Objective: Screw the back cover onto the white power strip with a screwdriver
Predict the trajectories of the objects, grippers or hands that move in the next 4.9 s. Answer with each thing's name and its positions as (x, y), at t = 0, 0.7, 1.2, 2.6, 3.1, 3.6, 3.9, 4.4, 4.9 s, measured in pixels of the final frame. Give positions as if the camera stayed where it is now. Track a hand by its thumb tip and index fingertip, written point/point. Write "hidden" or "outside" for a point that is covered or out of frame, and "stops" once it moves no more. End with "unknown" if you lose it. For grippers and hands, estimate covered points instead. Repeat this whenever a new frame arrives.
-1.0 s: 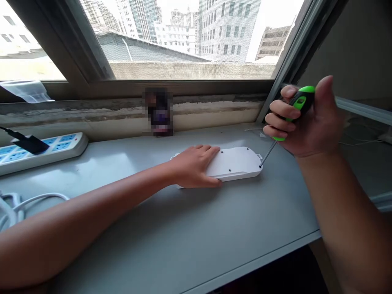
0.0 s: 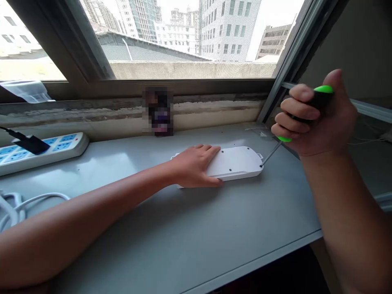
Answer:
left hand: (222, 184)/(220, 152) (222, 184)/(220, 152) (222, 184)/(220, 152) (222, 183)/(220, 152) (222, 183)/(220, 151) (222, 184)/(220, 151) (222, 183)/(220, 151) (201, 142)/(179, 127) (197, 131)/(181, 115)
right hand: (334, 71)/(310, 106) (334, 70)/(317, 108) (356, 63)/(310, 100) (341, 70)/(310, 109) (356, 67)/(312, 107) (337, 70)/(318, 112) (342, 68)/(315, 106) (344, 66)/(310, 104) (343, 66)/(308, 105)

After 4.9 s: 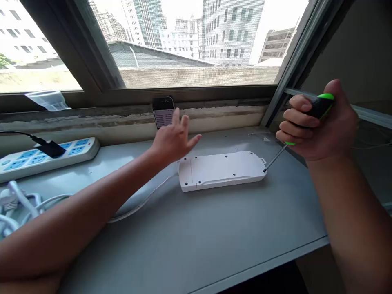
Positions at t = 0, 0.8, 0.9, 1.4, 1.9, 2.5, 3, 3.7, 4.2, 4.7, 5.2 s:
green and black screwdriver: (301, 126) (312, 128) (312, 128) (287, 131) (298, 120) (307, 124) (300, 130) (285, 128) (289, 128) stops
white power strip with screwed back cover: (222, 171) (225, 175) (227, 175) (226, 176) (230, 171) (234, 172) (227, 181) (219, 182) stops
left hand: (201, 136)/(187, 121) (221, 193)/(208, 159) (220, 192)/(208, 159) (215, 196)/(204, 161) (179, 128)/(171, 120) (210, 195)/(202, 165) (198, 202)/(197, 168) (217, 199)/(211, 163) stops
right hand: (340, 79)/(309, 112) (372, 60)/(311, 113) (368, 60)/(307, 110) (295, 83)/(280, 117) (320, 82)/(321, 108) (348, 66)/(309, 117) (327, 79)/(310, 116) (314, 77)/(290, 108) (310, 77)/(293, 116) (327, 70)/(298, 108) (318, 79)/(296, 120)

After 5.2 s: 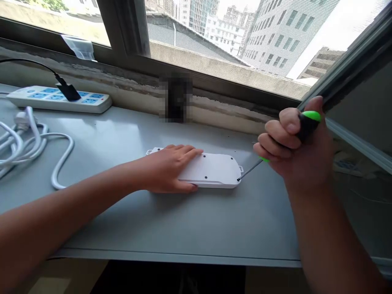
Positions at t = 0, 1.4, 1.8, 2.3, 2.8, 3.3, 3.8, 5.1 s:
green and black screwdriver: (281, 142) (285, 136) (280, 133) (306, 134) (269, 142) (270, 145) (253, 146) (251, 145)
white power strip with screwed back cover: (195, 170) (198, 174) (201, 181) (204, 188) (209, 200) (208, 202) stops
left hand: (195, 187)/(202, 153) (196, 191)/(205, 158) (198, 200)/(209, 166) (199, 206)/(211, 172) (205, 220)/(215, 182) stops
right hand: (327, 94)/(291, 133) (347, 88)/(300, 123) (338, 82)/(287, 105) (366, 89)/(319, 110) (341, 87)/(285, 125) (341, 90)/(286, 129) (314, 92)/(262, 127) (305, 98)/(267, 123)

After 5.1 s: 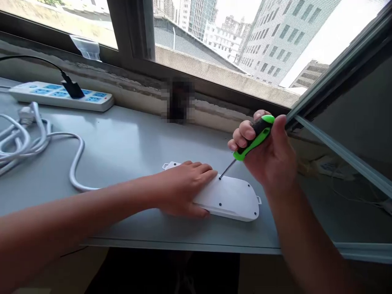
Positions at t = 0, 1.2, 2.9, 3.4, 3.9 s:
green and black screwdriver: (248, 145) (256, 142) (260, 143) stops
left hand: (206, 216)/(214, 183) (209, 217)/(218, 178) (176, 125)/(172, 118) (176, 111)/(173, 115) (178, 120)/(174, 114)
right hand: (289, 109)/(260, 126) (290, 106)/(262, 128) (304, 105)/(260, 131) stops

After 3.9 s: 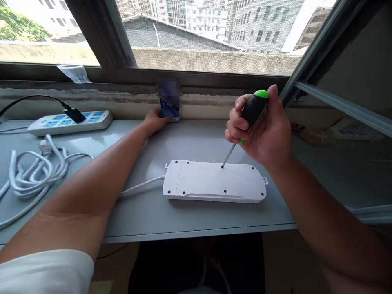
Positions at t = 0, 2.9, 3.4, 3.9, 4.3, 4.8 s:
green and black screwdriver: (246, 125) (230, 105) (235, 116) (228, 121) (239, 117) (238, 117)
right hand: (284, 70)/(241, 114) (257, 69)/(231, 106) (251, 83)/(238, 110) (238, 77)/(231, 103) (260, 77)/(239, 105) (260, 79)/(238, 106)

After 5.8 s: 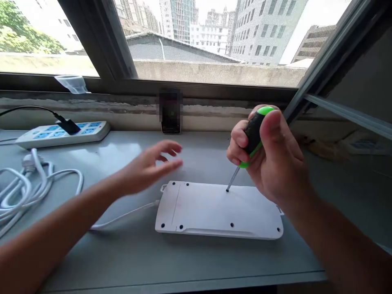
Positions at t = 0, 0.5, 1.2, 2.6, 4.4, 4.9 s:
green and black screwdriver: (251, 145) (260, 148) (267, 152) (263, 148) hidden hidden
left hand: (182, 160)/(181, 151) (198, 239)/(209, 188) (200, 238)/(207, 188) (199, 239)/(206, 186) (190, 238)/(202, 185) (191, 239)/(202, 186)
right hand: (272, 105)/(256, 127) (328, 87)/(255, 142) (313, 84)/(264, 144) (318, 68)/(265, 129) unknown

